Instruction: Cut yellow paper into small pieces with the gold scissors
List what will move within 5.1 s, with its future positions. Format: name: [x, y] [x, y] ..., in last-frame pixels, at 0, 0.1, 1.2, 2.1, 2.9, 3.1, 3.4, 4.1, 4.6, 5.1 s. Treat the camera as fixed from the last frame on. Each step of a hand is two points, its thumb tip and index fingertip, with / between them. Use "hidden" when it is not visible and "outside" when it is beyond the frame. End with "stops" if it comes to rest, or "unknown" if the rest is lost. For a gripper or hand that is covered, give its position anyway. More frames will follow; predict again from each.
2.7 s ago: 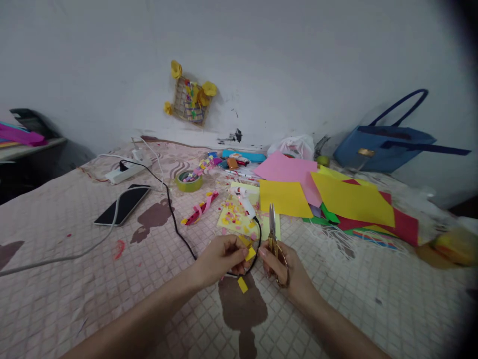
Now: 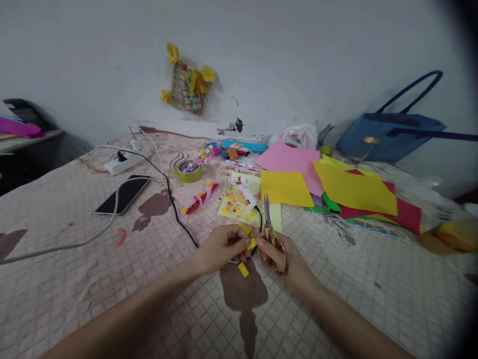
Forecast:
gold scissors: [269, 233] [269, 232] [270, 234] [270, 234] [259, 250] stops
small yellow paper piece: [252, 244] [252, 244] [252, 245] [253, 244] [242, 219] stops
left hand: [255, 242]/[249, 249] [255, 243]/[249, 249] [258, 248]/[250, 254] [258, 245]/[252, 250] [244, 222]/[240, 226] stops
right hand: [257, 239]/[260, 251] [257, 238]/[261, 251] [257, 241]/[259, 252] [257, 242]/[259, 252] [250, 254]/[259, 268] stops

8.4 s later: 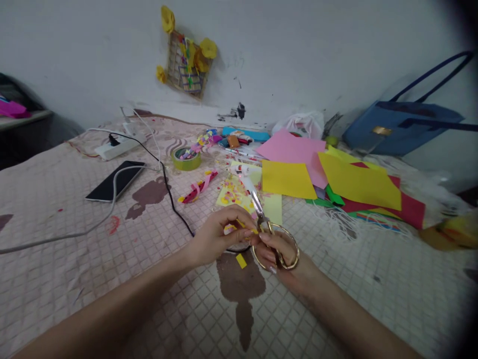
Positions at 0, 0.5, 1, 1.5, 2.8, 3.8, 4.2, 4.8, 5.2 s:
gold scissors: [264, 224] [276, 225] [269, 233] [261, 242] [259, 243] [258, 242] [259, 241] [267, 230] [265, 228]
small yellow paper piece: [253, 231] [257, 236] [247, 220] [241, 212] [240, 213] [242, 212] [242, 212] [247, 225] [251, 244]
left hand: [254, 233]/[257, 232] [255, 232]/[256, 232] [249, 220]/[245, 227] [244, 213]/[240, 219] [242, 213]/[238, 219] [243, 213]/[240, 218] [243, 213]/[241, 218] [251, 224]/[245, 230] [256, 245]/[249, 249]
right hand: [260, 233]/[257, 248] [262, 234]/[270, 247] [263, 232]/[263, 253] [251, 245]/[257, 261] [248, 249]/[261, 265] [251, 246]/[257, 263] [250, 245]/[256, 262] [259, 230]/[259, 247] [252, 244]/[257, 246]

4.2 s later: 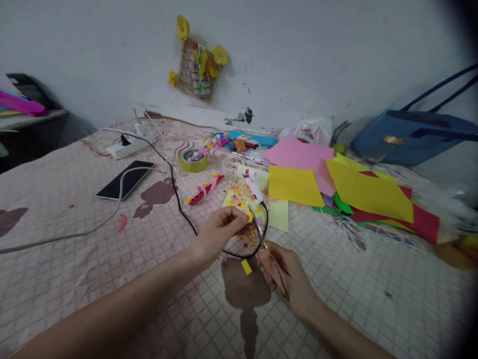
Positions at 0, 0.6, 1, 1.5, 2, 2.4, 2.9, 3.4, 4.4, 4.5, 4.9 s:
gold scissors: [266, 247] [275, 236] [272, 234] [276, 234] [282, 229] [280, 230] [273, 237] [275, 234] [290, 228] [290, 229] [281, 237]
small yellow paper piece: [250, 216] [255, 230] [258, 249] [258, 245] [264, 239] [261, 239] [259, 248] [259, 248] [269, 233] [269, 234] [261, 241]
left hand: [251, 217]/[248, 223] [259, 229]/[252, 235] [263, 251]/[255, 255] [258, 240]/[253, 245] [254, 236]/[249, 240] [266, 249]/[257, 245] [266, 251]/[257, 251] [264, 250]/[256, 252] [256, 242]/[256, 249] [255, 236]/[253, 244] [262, 240]/[258, 243]
right hand: [257, 251]/[262, 269] [267, 236]/[266, 253] [259, 249]/[264, 252] [262, 245]/[267, 250] [268, 239]/[271, 247] [265, 240]/[269, 247] [260, 249]/[264, 253] [261, 246]/[266, 254] [274, 235]/[276, 242] [274, 235]/[276, 243] [265, 242]/[266, 251]

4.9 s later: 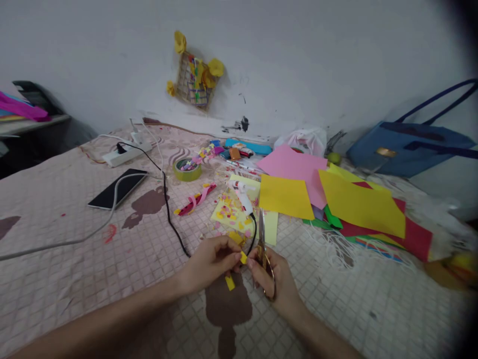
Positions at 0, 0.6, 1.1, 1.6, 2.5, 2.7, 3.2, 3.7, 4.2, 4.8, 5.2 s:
gold scissors: [264, 253] [256, 243] [261, 253] [252, 267] stops
small yellow paper piece: [243, 257] [239, 250] [235, 240] [231, 234] stops
left hand: [244, 256]/[241, 259] [242, 254]/[237, 258] [238, 241]/[231, 246] [233, 234]/[228, 238] stops
right hand: [247, 258]/[249, 267] [243, 253]/[246, 264] [257, 255]/[253, 272] [244, 272]/[254, 290] [244, 269]/[256, 289] [246, 270]/[256, 289] [245, 270]/[255, 289] [243, 274]/[256, 292] [243, 278]/[258, 292] [243, 274]/[256, 292] [243, 274]/[256, 291]

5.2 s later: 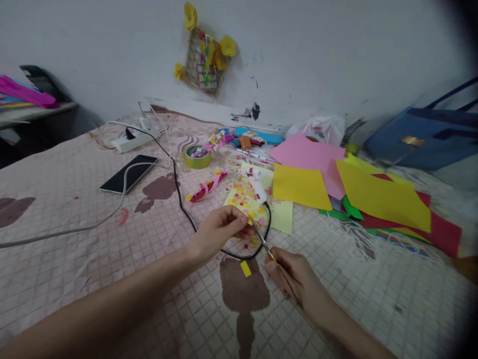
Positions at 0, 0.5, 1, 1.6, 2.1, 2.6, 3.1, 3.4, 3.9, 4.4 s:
left hand: [252, 219]/[247, 223] [254, 221]/[248, 226] [253, 221]/[248, 225] [252, 219]/[247, 223] [252, 225]/[247, 228] [251, 223]/[246, 227] [247, 226]/[242, 227] stops
right hand: [262, 260]/[275, 279] [264, 260]/[270, 278] [264, 262]/[268, 278] [262, 262]/[268, 278] [263, 265]/[271, 283] [262, 265]/[273, 282] [265, 264]/[274, 285] [271, 263]/[274, 289] [268, 263]/[278, 286] [266, 264]/[280, 283]

